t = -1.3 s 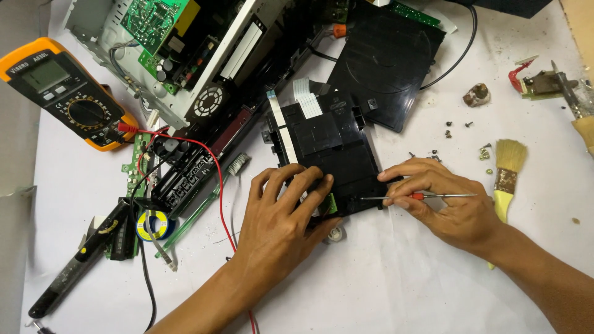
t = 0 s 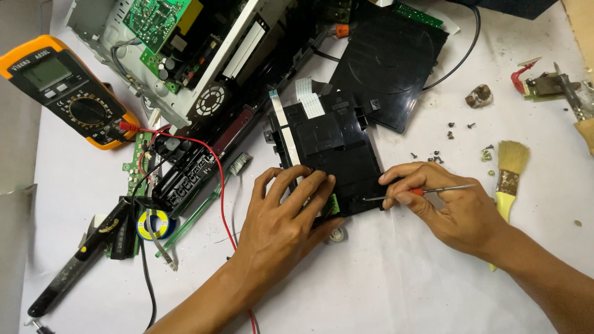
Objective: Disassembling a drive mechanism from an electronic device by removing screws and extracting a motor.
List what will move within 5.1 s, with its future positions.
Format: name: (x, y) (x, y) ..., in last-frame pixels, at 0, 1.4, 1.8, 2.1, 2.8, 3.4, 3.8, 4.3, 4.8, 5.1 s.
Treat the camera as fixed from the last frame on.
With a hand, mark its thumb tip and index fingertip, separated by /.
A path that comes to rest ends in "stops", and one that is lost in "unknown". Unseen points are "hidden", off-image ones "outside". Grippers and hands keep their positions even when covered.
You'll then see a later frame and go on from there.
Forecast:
left hand: (345, 212)/(331, 181) (343, 213)/(331, 182) (343, 213)/(331, 181) (343, 215)/(331, 182) (344, 214)/(333, 182) (334, 222)/(357, 202) (340, 215)/(364, 200) (347, 211)/(364, 201) (343, 213)/(365, 193) (346, 211)/(365, 189)
right hand: (402, 195)/(393, 201) (414, 192)/(398, 176) (407, 190)/(396, 189) (405, 191)/(394, 188) (408, 203)/(396, 195) (406, 206)/(393, 193) stops

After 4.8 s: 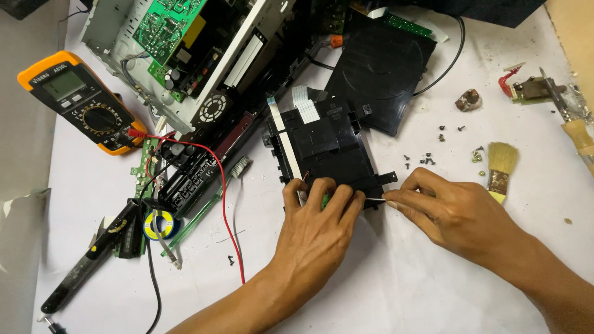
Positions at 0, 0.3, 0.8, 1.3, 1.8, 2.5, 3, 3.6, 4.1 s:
left hand: (337, 212)/(358, 193) (341, 210)/(358, 189) (347, 208)/(346, 195) (345, 209)/(343, 206) stops
right hand: (395, 206)/(384, 194) (394, 207)/(383, 194) (395, 203)/(385, 192) (396, 198)/(385, 189) (397, 197)/(383, 188) (401, 196)/(380, 188) (395, 196)/(378, 189) (401, 190)/(379, 190) (396, 192)/(378, 192)

